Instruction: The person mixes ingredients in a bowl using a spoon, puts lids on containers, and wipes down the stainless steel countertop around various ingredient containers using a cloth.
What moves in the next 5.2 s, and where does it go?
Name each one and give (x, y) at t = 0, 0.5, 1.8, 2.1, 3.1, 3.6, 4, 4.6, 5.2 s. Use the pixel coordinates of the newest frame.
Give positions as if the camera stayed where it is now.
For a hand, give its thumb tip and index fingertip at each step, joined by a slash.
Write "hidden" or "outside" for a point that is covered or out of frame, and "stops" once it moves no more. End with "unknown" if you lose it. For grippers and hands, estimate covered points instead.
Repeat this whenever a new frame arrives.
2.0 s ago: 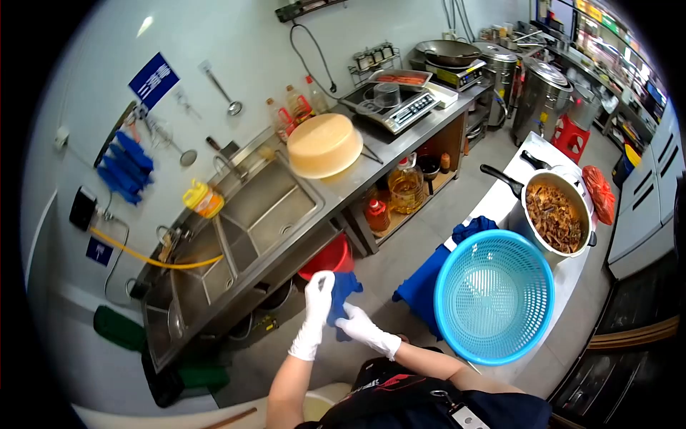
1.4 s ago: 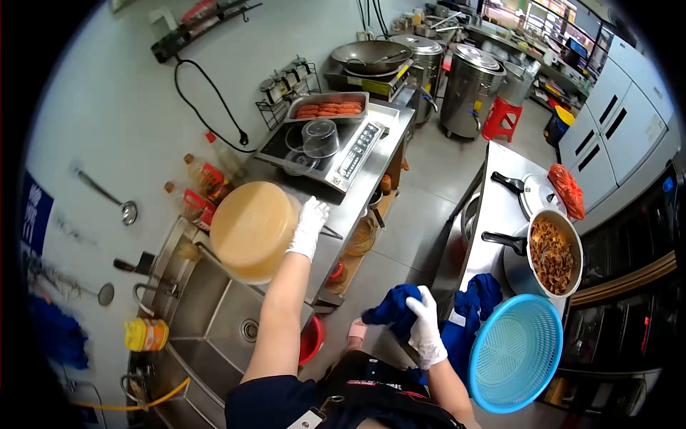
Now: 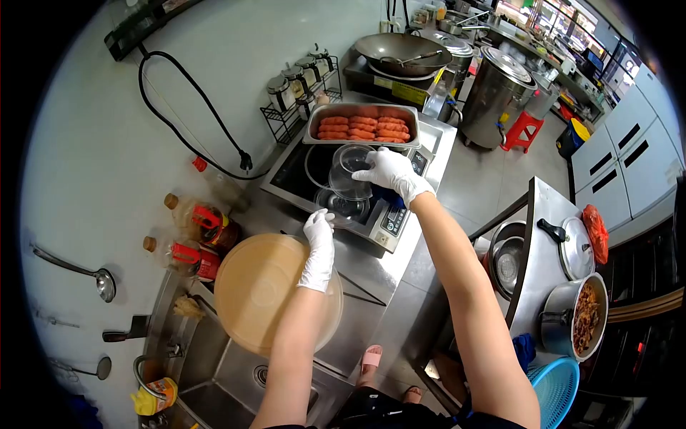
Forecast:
blue cloth: (392, 196) (368, 205) hidden outside outside (626, 386) (646, 322) (647, 219) (622, 152)
small clear plastic container: (353, 172) (329, 186) (567, 418) hidden hidden (631, 373) (649, 308) (647, 209) (621, 143)
small clear plastic lid: (337, 205) (329, 205) outside hidden hidden (640, 367) (656, 298) (652, 193) (620, 127)
left hand: (321, 210)/(327, 208) (316, 208)/(321, 205) outside unknown
right hand: (354, 178)/(368, 163) (340, 190)/(354, 172) outside/(587, 418) unknown

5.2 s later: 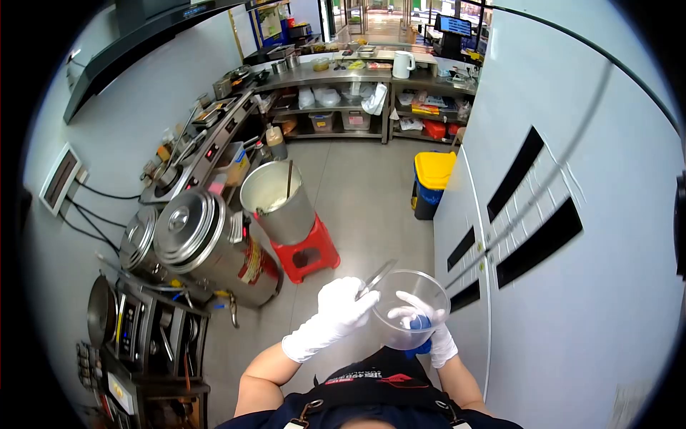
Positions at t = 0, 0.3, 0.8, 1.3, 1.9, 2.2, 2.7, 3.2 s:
blue cloth: (419, 337) (402, 222) (368, 128) (364, 103) (328, 83) (316, 78) (311, 76) (324, 77)
small clear plastic container: (409, 309) (378, 194) (342, 115) (348, 93) (317, 76) (309, 71) (304, 69) (303, 68)
small clear plastic lid: (375, 279) (355, 169) (332, 100) (314, 77) (285, 89) (283, 77) (286, 77) (292, 73)
left hand: (365, 299)/(375, 296) (348, 179)/(352, 174) (328, 105)/(332, 101) (309, 74)/(308, 68) (277, 88)/(279, 89) (276, 75)/(277, 77) (280, 75)/(281, 77) (285, 68)/(285, 71)
right hand: (443, 307)/(399, 295) (401, 183)/(380, 190) (358, 108)/(353, 115) (356, 92)/(357, 93) (323, 75)/(325, 76) (313, 70)/(314, 72) (309, 67)/(309, 70) (327, 68)/(330, 70)

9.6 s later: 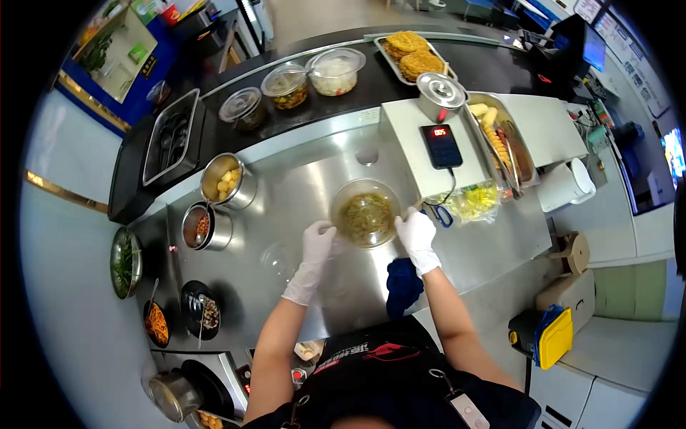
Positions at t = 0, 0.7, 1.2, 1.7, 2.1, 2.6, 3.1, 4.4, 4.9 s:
large clear plastic lid: (366, 211) (395, 206) (416, 262) (407, 268) (415, 262) stops
black plastic spoon: (233, 125) (233, 125) (233, 125) (233, 125) (233, 125) (233, 125) hidden (361, 192) (379, 225)
left hand: (333, 227)/(331, 224) (304, 243)/(308, 238) (275, 288)/(280, 284) (253, 313)/(258, 310) (240, 309)/(245, 307) (222, 208)/(227, 205) (218, 125)/(222, 130) (232, 121)/(236, 131) (338, 206)/(335, 204)
right hand: (398, 217)/(406, 221) (430, 230)/(438, 234) (435, 296)/(435, 293) (371, 274)/(369, 270) (365, 214)/(366, 203) (330, 169)/(331, 168) (229, 121)/(229, 129) (381, 207)/(376, 195) (388, 238)/(387, 229)

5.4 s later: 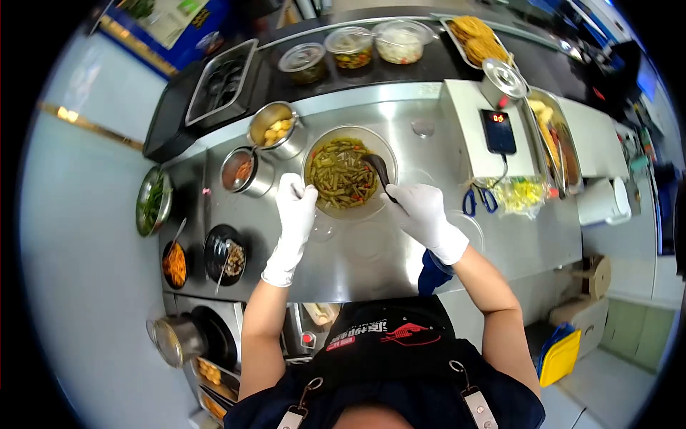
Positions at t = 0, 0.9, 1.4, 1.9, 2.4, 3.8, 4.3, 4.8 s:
large clear bowl of pickled green beans: (348, 172) (325, 224) (325, 230) (332, 225) (341, 222) stops
black plastic spoon: (381, 174) (317, 213) (348, 217) (364, 225) (366, 214) (356, 212) (335, 202) (319, 216)
left hand: (312, 189)/(304, 191) (292, 242)/(286, 248) (306, 250)/(300, 255) (316, 245)/(313, 252) (321, 248)/(319, 254) (310, 241)/(306, 250) (308, 244)/(304, 253) (299, 243)/(295, 249)
right hand: (382, 197)/(394, 197) (353, 236)/(341, 226) (361, 229)/(364, 223) (379, 245)/(383, 238) (370, 232)/(376, 227) (373, 204)/(367, 207) (338, 210)/(337, 201) (338, 239)/(328, 226)

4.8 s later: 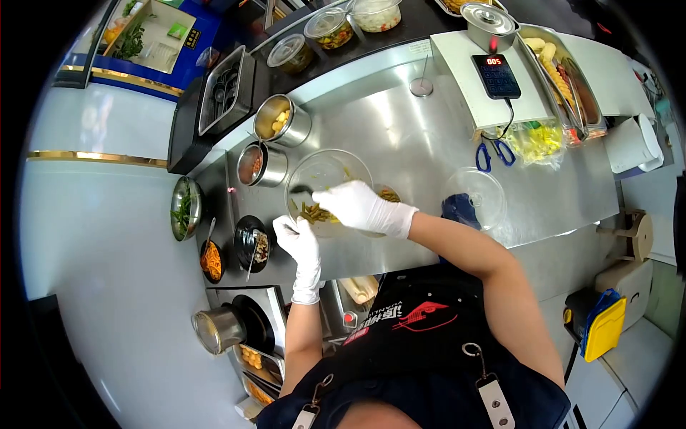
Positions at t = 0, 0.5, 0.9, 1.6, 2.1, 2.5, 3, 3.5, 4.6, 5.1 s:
large clear bowl of pickled green beans: (328, 191) (333, 195) (334, 193) (335, 191) (338, 192) (339, 192) (333, 188) (339, 189) (343, 182) (345, 185)
black plastic spoon: (303, 190) (320, 209) (336, 198) (365, 180) (333, 187) (326, 207) (344, 192) (343, 205) (363, 202) (364, 190)
left hand: (299, 220)/(295, 226) (305, 220)/(301, 228) (316, 222)/(311, 229) (320, 219)/(318, 226) (309, 213)/(304, 223) (304, 214)/(299, 223) (301, 213)/(296, 223) (314, 214)/(309, 222) (324, 214)/(322, 220) (321, 214)/(318, 221)
right hand: (331, 210)/(320, 199) (352, 219)/(343, 214) (373, 200)/(362, 192) (391, 200)/(375, 190) (369, 208)/(356, 200) (359, 219)/(349, 212) (371, 205)/(361, 196) (375, 217)/(364, 210) (395, 221)/(383, 212) (396, 207)/(383, 196)

